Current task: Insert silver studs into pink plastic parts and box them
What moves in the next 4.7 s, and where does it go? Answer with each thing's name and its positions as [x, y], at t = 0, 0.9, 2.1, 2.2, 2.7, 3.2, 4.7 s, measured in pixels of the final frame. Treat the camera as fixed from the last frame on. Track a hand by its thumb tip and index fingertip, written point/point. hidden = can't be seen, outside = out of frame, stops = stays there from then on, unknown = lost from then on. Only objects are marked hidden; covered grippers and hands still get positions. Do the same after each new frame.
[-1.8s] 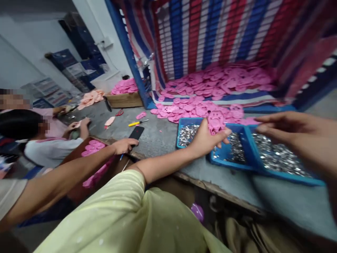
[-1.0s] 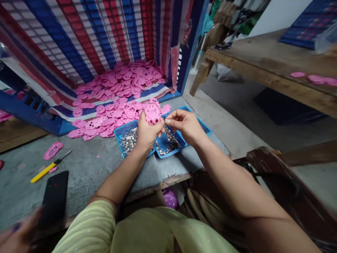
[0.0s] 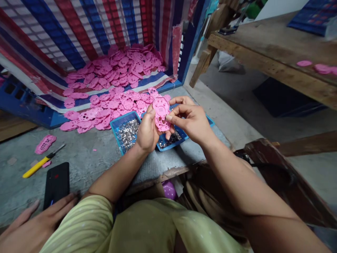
small silver stud: hidden hidden hidden [185, 111] [174, 114] [178, 113] [174, 115]
left hand: [160, 104]/[168, 98] [166, 120]/[160, 101] [167, 115]/[162, 112] [168, 115]/[163, 112] [168, 113]/[163, 112] [171, 115]/[164, 97] [179, 124]/[167, 100]
right hand: [165, 117]/[171, 122] [173, 115]/[173, 117] [188, 117]/[184, 116] [185, 115]/[185, 113] [172, 116]/[177, 116] [176, 113]/[179, 113] [172, 113]/[180, 117]

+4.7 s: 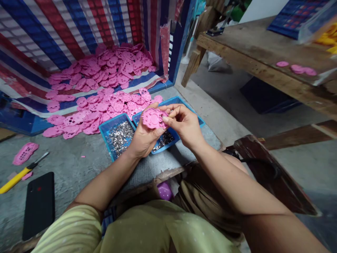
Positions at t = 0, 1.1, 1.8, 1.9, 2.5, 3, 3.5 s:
pink plastic part: [155, 119] [118, 112] [92, 142] [90, 143] [94, 143] stops
left hand: [168, 129]/[156, 103] [118, 108]/[115, 92] [86, 132]/[96, 129] [90, 135]/[97, 129] [93, 142]/[100, 127] [109, 151]/[92, 137] [104, 150]/[95, 138]

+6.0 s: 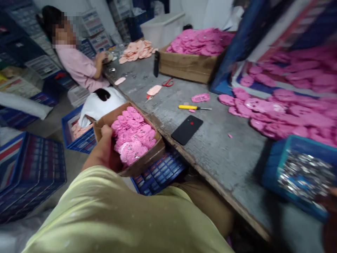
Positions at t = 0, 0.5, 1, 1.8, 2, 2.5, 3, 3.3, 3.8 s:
pink plastic part: hidden hidden hidden [290, 95] outside outside outside outside outside
small silver stud: hidden [327, 179] outside outside hidden hidden hidden hidden hidden
left hand: [117, 125]/[113, 123] [144, 93]/[144, 84] [234, 98]/[235, 91] [280, 99]/[296, 96] outside outside outside outside outside

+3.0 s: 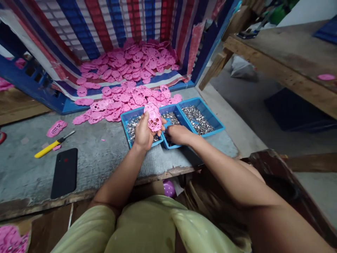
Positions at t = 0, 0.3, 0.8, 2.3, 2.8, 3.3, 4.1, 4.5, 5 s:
pink plastic part: [153, 117] [155, 118] [157, 119] [161, 120] [160, 120] [163, 120] [167, 123] [170, 125] [171, 127]
left hand: [147, 107]/[158, 115] [148, 108]/[162, 117] [153, 109]/[160, 117] [176, 125]/[165, 121] [173, 126]/[164, 122] [173, 127]/[163, 120] [172, 128]/[169, 113] [173, 129]/[172, 112] [171, 129]/[173, 115]
right hand: [169, 137]/[168, 138] [170, 135]/[169, 136] [170, 132]/[169, 135] [169, 123]/[174, 129] [170, 126]/[171, 128] [170, 124]/[176, 129] [173, 123]/[177, 128] [172, 125]/[175, 129] [174, 128]/[178, 132]

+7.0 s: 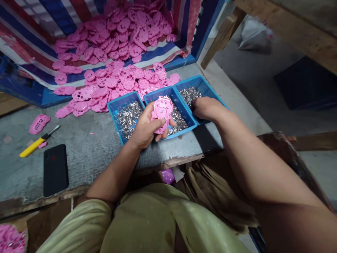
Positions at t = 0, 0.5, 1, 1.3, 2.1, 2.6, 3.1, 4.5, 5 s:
small silver stud: hidden hidden [188, 99] [181, 105] [166, 115] [166, 114] [168, 115] hidden hidden
left hand: [169, 121]/[165, 106] [168, 120]/[163, 105] [165, 118]/[161, 103] [160, 113]/[160, 97] [165, 112]/[159, 92] [165, 112]/[158, 92] [167, 114]/[159, 92] [171, 118]/[163, 102] [171, 120]/[163, 101]
right hand: [195, 112]/[192, 111] [199, 107]/[196, 107] [187, 102]/[190, 100] [179, 106]/[185, 105] [166, 115]/[171, 114] [168, 113]/[171, 116] [165, 114]/[173, 117] [194, 107]/[193, 105] [197, 108]/[194, 109]

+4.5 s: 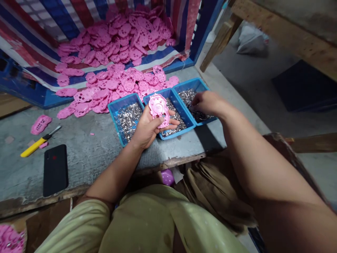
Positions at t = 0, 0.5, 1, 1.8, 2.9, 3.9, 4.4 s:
pink plastic part: [159, 111] [159, 111] [157, 110] [155, 109] [157, 104] [160, 109] [159, 108]
small silver stud: hidden hidden hidden [169, 115] [168, 111] [169, 110] [167, 107]
left hand: [169, 118]/[162, 103] [169, 120]/[162, 102] [160, 114]/[159, 96] [174, 116]/[155, 103] [156, 105]/[157, 90] [168, 121]/[156, 90] [166, 116]/[157, 91]
right hand: [192, 108]/[191, 106] [195, 109]/[193, 110] [197, 103]/[196, 102] [168, 118]/[166, 115] [166, 110]/[171, 114] [168, 112]/[175, 116] [167, 109]/[176, 108]

